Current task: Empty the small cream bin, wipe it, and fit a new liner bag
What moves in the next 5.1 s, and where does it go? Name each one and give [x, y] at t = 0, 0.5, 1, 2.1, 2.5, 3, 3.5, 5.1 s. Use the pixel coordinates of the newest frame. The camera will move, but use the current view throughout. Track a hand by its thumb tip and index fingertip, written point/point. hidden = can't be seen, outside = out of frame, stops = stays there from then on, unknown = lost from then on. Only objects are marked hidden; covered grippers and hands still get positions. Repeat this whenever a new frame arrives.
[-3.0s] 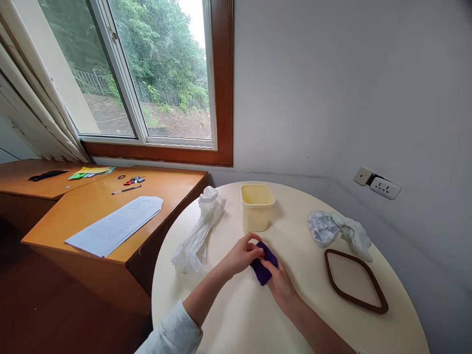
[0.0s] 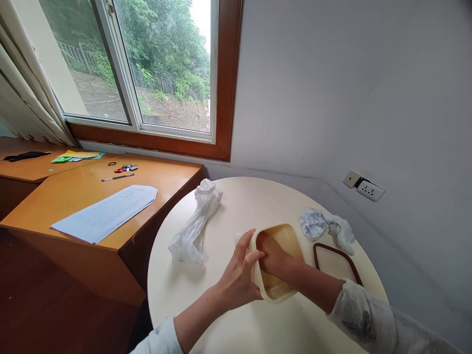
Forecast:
small cream bin: [274, 262] [284, 268] [283, 253] [286, 253] [288, 244] [274, 237] [272, 238] [271, 223]
purple cloth: hidden hidden [276, 275] [284, 260] [288, 269] [261, 254] [262, 246] [266, 245]
left hand: [272, 291]/[266, 255] [277, 296]/[268, 245] [278, 284]/[265, 228] [271, 279]/[281, 228] [271, 261]/[274, 217] [259, 245]/[253, 220] [258, 245]/[254, 219] [259, 247]/[240, 208]

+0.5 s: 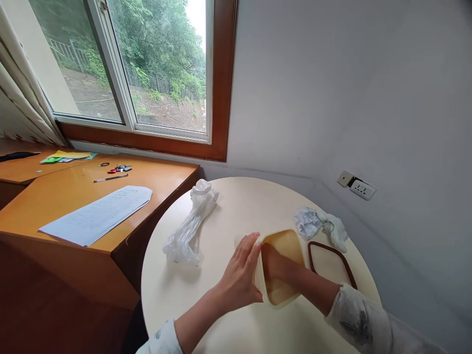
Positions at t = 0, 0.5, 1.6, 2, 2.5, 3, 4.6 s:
small cream bin: [277, 265] [277, 251] [279, 251] [281, 243] [269, 236] [267, 236] [265, 222]
purple cloth: hidden [270, 274] [279, 259] [283, 267] [256, 253] [257, 245] [261, 244]
left hand: [271, 294]/[262, 244] [273, 282]/[260, 227] [266, 277]/[275, 227] [265, 259]/[268, 216] [255, 244]/[248, 219] [253, 245]/[249, 219] [254, 246]/[235, 208]

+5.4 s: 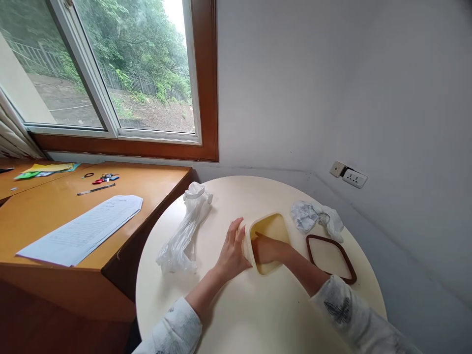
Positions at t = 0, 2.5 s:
right hand: [250, 256]/[247, 256] [251, 247]/[249, 243]

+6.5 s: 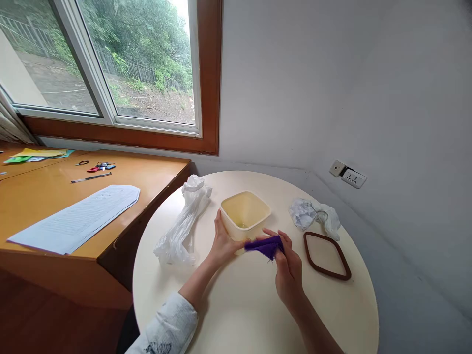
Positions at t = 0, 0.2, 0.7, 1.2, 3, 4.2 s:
small cream bin: [245, 216] [237, 212] [237, 206] stops
purple cloth: [267, 246] [284, 256] [301, 243] [299, 254] [235, 259] [241, 243]
brown bin rim ring: [327, 256] [327, 256] [327, 256] [327, 256] [254, 263] [251, 266]
left hand: [248, 240]/[221, 208] [244, 235]/[213, 206] [243, 227]/[218, 202] [230, 224]/[214, 207] [243, 239]/[248, 236] [240, 254]/[241, 246]
right hand: [276, 247]/[257, 239] [291, 242]/[278, 247] [305, 249]/[301, 242] [306, 262]/[298, 248] [239, 263]/[227, 263] [249, 249]/[235, 236]

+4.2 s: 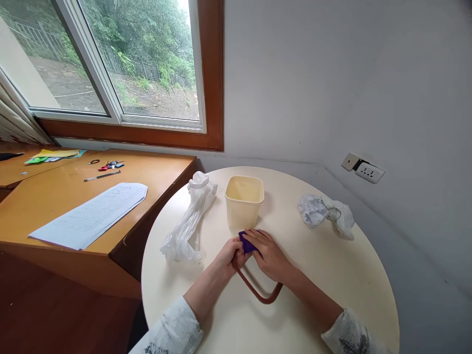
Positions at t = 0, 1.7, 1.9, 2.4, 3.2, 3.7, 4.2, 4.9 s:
purple cloth: [247, 242] [317, 265] [324, 265] [320, 262] [328, 251] [334, 257] stops
brown bin rim ring: [259, 268] [257, 254] [257, 255] [256, 257] [258, 260] [269, 262] [328, 254] [333, 257]
left hand: [247, 252]/[247, 244] [240, 250]/[246, 229] [240, 250]/[245, 229] [242, 250]/[247, 229] [244, 249]/[248, 228] [253, 253]/[256, 231] [260, 247]/[261, 247] [259, 245]/[257, 248]
right hand: [256, 248]/[241, 234] [319, 259]/[313, 255] [324, 261]/[320, 249] [328, 261]/[325, 244] [319, 253]/[320, 240] [291, 271]/[293, 248] [350, 258]/[351, 246] [359, 258]/[357, 254]

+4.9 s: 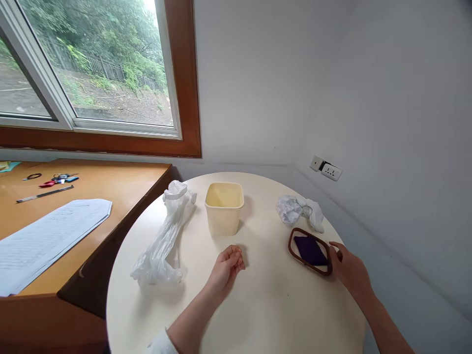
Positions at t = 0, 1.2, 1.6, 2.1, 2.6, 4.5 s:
empty white liner bag: [164, 234] [172, 234] [171, 233] [179, 192] [194, 116] [234, 207]
left hand: [243, 252]/[241, 256] [185, 216]/[170, 208] [177, 212]/[173, 209] unknown
right hand: [330, 249]/[328, 246] [260, 261]/[256, 260] [258, 263]/[254, 263] [255, 266]/[252, 267] [255, 266]/[252, 267] unknown

